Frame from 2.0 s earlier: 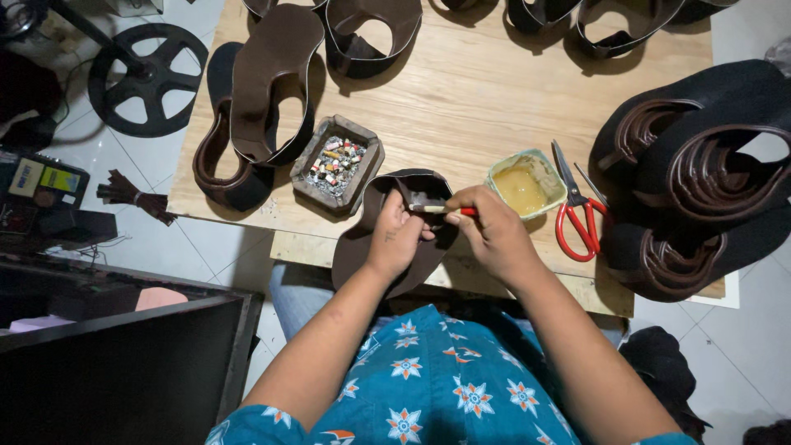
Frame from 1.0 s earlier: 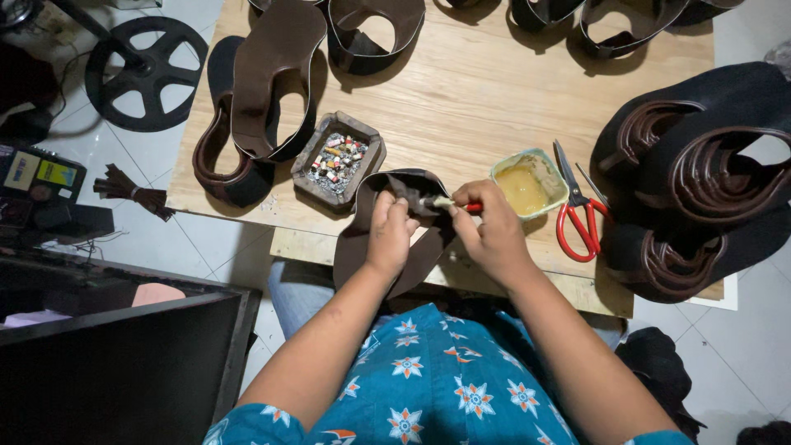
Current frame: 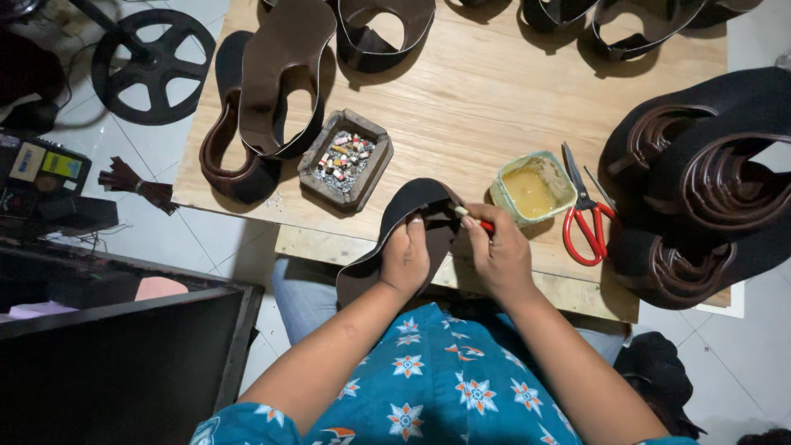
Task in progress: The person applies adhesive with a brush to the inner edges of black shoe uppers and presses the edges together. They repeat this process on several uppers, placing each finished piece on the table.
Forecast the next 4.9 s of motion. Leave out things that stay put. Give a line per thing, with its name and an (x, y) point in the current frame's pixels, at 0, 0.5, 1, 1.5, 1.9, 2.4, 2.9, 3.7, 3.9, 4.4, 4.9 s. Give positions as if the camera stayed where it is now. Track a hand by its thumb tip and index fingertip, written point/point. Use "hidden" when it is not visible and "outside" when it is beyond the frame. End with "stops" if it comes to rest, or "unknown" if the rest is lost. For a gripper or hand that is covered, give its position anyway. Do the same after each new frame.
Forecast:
red-handled glue brush: (471, 219) (541, 214) (592, 174) (496, 221) (464, 237) (465, 239) (462, 247) (485, 241) (544, 199) (496, 227) (466, 228)
black shoe upper with brown lining: (400, 240) (400, 241) (398, 247) (403, 248) (388, 233) (385, 233) (376, 233) (383, 210) (384, 207) (389, 204) (395, 199)
left hand: (417, 216)/(424, 203) (412, 213)/(418, 218) (418, 216)/(422, 219) (427, 226)/(428, 233) (442, 216)/(436, 224) (433, 212)/(427, 227) (439, 227)/(427, 230) (437, 209)/(427, 209) (442, 205)/(429, 207) (448, 205)/(435, 208) (445, 210)/(440, 206)
right hand: (467, 222)/(476, 210) (547, 220)/(559, 215) (595, 191)/(606, 194) (501, 225)/(506, 214) (462, 241)/(473, 230) (462, 246)/(472, 236) (460, 260)/(466, 246) (490, 247)/(497, 235) (538, 203)/(549, 196) (498, 245)/(501, 228) (481, 258)/(462, 237)

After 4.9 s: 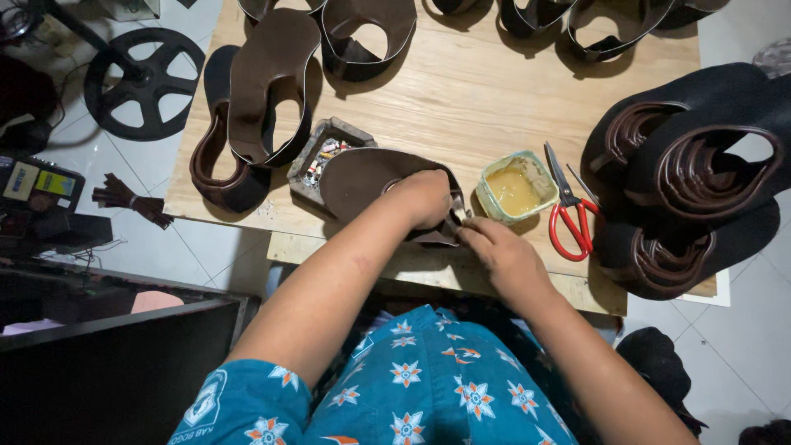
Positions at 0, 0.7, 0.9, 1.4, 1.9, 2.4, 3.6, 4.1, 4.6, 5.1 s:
red-handled glue brush: (465, 219) (470, 231) (462, 229) (470, 245) (481, 248) (471, 245) (483, 244) (492, 243) (501, 241) (509, 197)
black shoe upper with brown lining: (391, 194) (389, 208) (386, 217) (383, 229) (390, 244) (393, 252) (400, 261) (394, 273) (398, 294) (397, 234)
left hand: (442, 203)/(437, 200) (445, 215)/(439, 204) (443, 215)/(434, 206) (434, 218)/(427, 210) (426, 228)/(420, 221) (422, 247)/(419, 240) (430, 257)/(432, 244) (423, 256)/(420, 263) (423, 279)/(424, 281) (376, 262)/(383, 247)
right hand: (481, 249)/(461, 228) (485, 262)/(469, 246) (479, 259)/(458, 243) (459, 259)/(459, 248) (478, 252)/(484, 245) (468, 248)/(473, 241) (482, 250)/(488, 241) (506, 262)/(495, 239) (427, 252)/(431, 248) (482, 208)/(482, 191)

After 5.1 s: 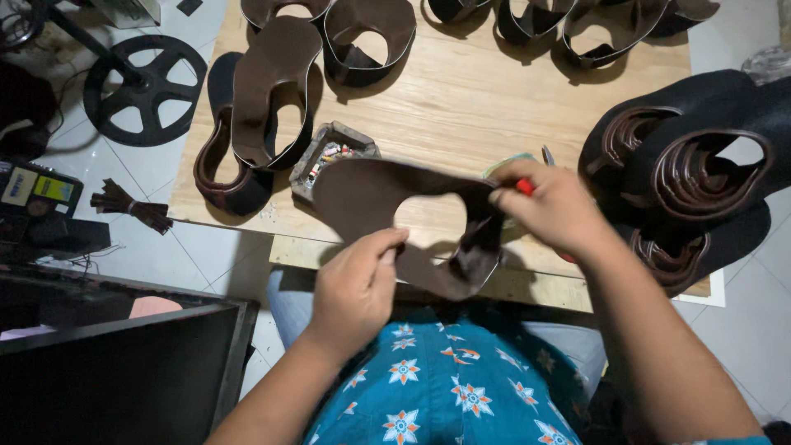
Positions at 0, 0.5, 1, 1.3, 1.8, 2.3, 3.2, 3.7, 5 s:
red-handled glue brush: (525, 188) (548, 110) (547, 194) (534, 242) (463, 250) (481, 254) (494, 244) (551, 195) (464, 224)
black shoe upper with brown lining: (414, 222) (476, 20) (468, 55) stops
black shoe upper with brown lining: (274, 93) (274, 93) (274, 93) (289, 88) (330, 100) (409, 241) (406, 268) (404, 260) (399, 257)
left hand: (389, 254)/(397, 238) (357, 299)/(362, 286) (270, 192)/(253, 179) (266, 133)/(242, 113) (334, 205)/(317, 194) (449, 302)/(446, 278) (441, 247)/(434, 259) (430, 239)/(420, 231) (424, 239)/(425, 236)
right hand: (497, 199)/(497, 183) (524, 65)/(524, 65) (554, 150)/(522, 157) (546, 212)/(517, 221) (445, 250)/(450, 215) (461, 261)/(463, 246) (480, 235)/(484, 232) (549, 188)/(550, 180) (473, 227)/(474, 218)

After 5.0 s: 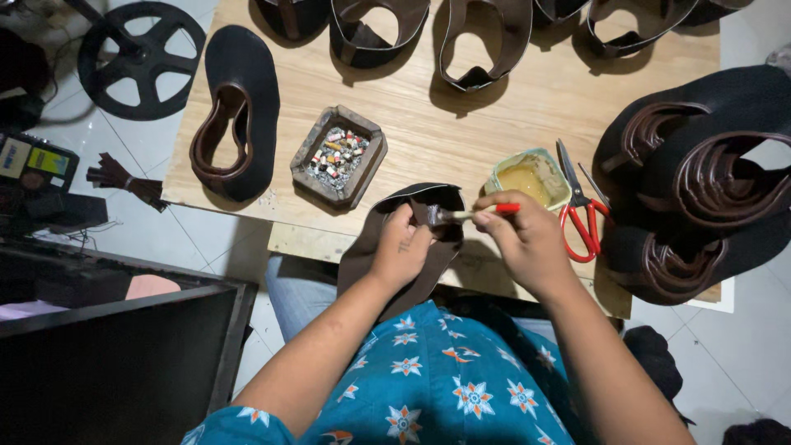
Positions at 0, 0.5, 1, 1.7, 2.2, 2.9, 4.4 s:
red-handled glue brush: (473, 214) (489, 219) (459, 209) (549, 183) (456, 214) (441, 212) (453, 221)
left hand: (427, 228)/(429, 224) (426, 231)/(418, 233) (427, 230)/(433, 211) (428, 230)/(433, 215) (427, 226)/(430, 214) (422, 227)/(419, 206) (418, 227)/(416, 218)
right hand: (483, 218)/(484, 208) (499, 208)/(494, 209) (463, 217)/(462, 206) (542, 180)/(550, 173) (462, 225)/(463, 212) (442, 224)/(441, 211) (458, 233)/(462, 221)

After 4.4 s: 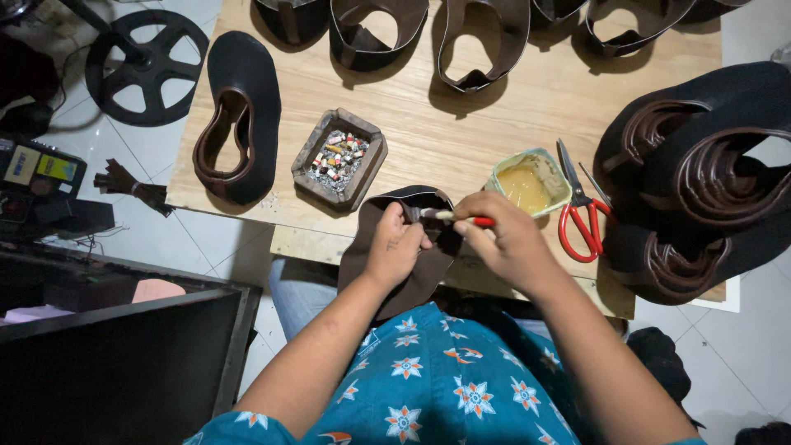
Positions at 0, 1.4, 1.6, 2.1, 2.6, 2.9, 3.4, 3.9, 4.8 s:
red-handled glue brush: (456, 218) (473, 232) (472, 240) (460, 258) (458, 263) (471, 254) (489, 241) (503, 255) (570, 200)
black shoe upper with brown lining: (399, 250) (386, 236) (382, 238) (378, 245) (375, 244) (374, 235) (384, 235) (431, 164) (394, 177)
left hand: (421, 225)/(419, 216) (426, 224)/(430, 215) (416, 226)/(422, 225) (416, 233)/(418, 231) (411, 234)/(415, 229) (422, 240)/(427, 229) (418, 244)/(422, 232) (447, 270)/(403, 220) (413, 236)/(407, 215)
right hand: (461, 230)/(465, 217) (472, 238)/(477, 228) (470, 242)/(478, 236) (463, 269)/(468, 256) (464, 276)/(468, 266) (471, 259)/(472, 234) (474, 247)/(473, 235) (478, 250)/(479, 234) (582, 163)/(564, 170)

